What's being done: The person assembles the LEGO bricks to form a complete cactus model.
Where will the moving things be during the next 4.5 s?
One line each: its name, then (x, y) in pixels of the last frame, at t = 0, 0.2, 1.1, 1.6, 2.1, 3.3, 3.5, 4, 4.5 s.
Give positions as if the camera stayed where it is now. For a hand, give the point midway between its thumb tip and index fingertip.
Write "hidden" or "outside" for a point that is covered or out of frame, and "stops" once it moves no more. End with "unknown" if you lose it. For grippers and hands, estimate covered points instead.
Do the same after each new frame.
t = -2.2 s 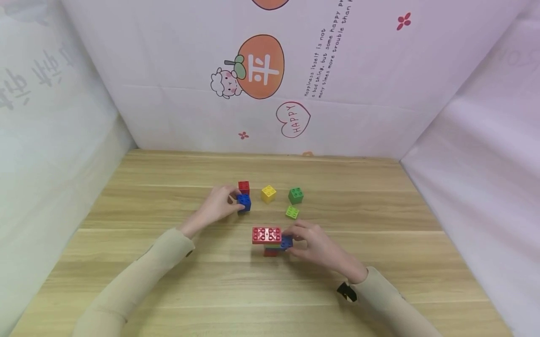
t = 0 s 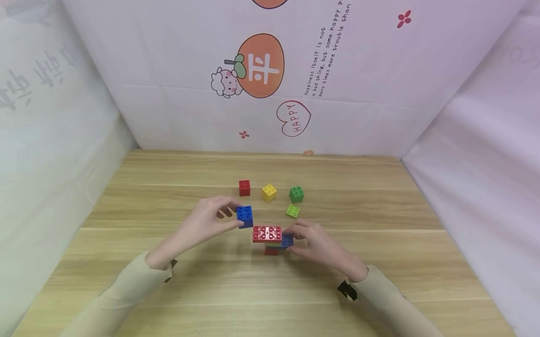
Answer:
blue square LEGO brick: (245, 216) (245, 219) (250, 225) stops
left hand: (248, 217) (248, 219) (252, 226) (253, 225) (255, 226) (257, 225) stops
right hand: (290, 243) (290, 243) (290, 242) (290, 240) (288, 238) (281, 233) stops

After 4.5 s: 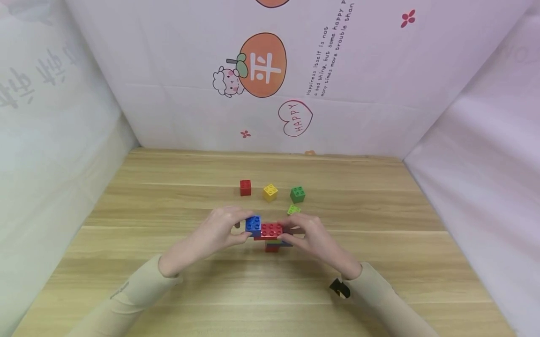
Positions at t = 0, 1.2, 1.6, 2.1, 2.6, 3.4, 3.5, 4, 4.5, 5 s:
lime green LEGO brick: (294, 210) (294, 210) (294, 210) (294, 210) (294, 210) (293, 212) (292, 212) (293, 213) (292, 214) (288, 220)
left hand: (260, 227) (261, 229) (265, 233) (271, 238) (275, 237) (272, 230) (269, 230) stops
right hand: (282, 233) (282, 233) (283, 231) (302, 214) (305, 212) (300, 216) (300, 217) (300, 216) (300, 217) (295, 223)

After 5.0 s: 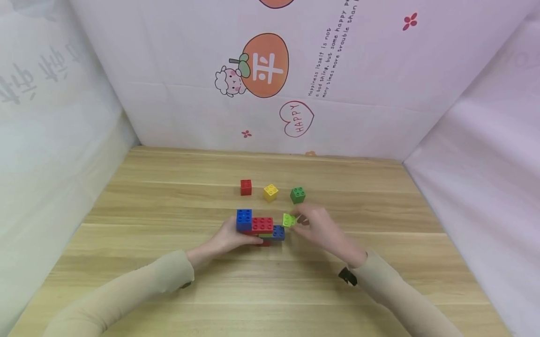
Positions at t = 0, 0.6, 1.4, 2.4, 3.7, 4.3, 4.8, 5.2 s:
lime green LEGO brick: (289, 220) (286, 228) stops
right hand: (295, 223) (292, 230) (291, 232) (290, 231) (296, 211) (305, 194) stops

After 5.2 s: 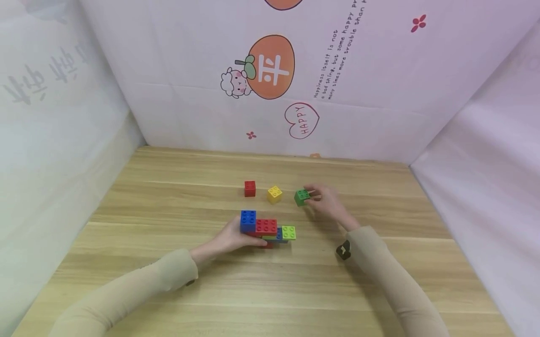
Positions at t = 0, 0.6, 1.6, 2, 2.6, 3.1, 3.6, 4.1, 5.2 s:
green square LEGO brick: (301, 197) (303, 200) (300, 207) (299, 214) (303, 218) (300, 224) (298, 226) stops
right hand: (310, 194) (311, 198) (307, 208) (307, 213) (311, 217) (308, 222) (306, 226) stops

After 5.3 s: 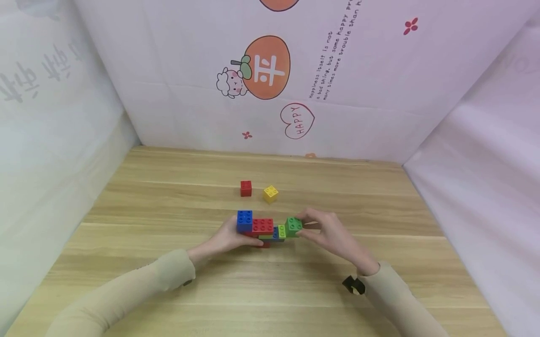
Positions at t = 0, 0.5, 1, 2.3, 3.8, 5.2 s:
right hand: (300, 228) (300, 227) (300, 226) (289, 196) (279, 196) (285, 200)

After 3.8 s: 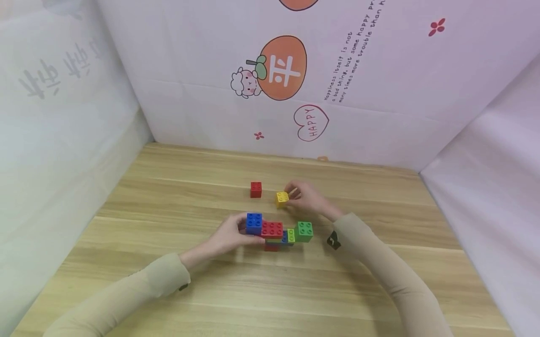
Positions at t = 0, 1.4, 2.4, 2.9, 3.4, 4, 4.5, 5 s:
yellow square LEGO brick: (282, 198) (289, 203) (283, 216) (279, 222) stops
right hand: (290, 199) (297, 204) (291, 217) (288, 222) (288, 224) (286, 225) stops

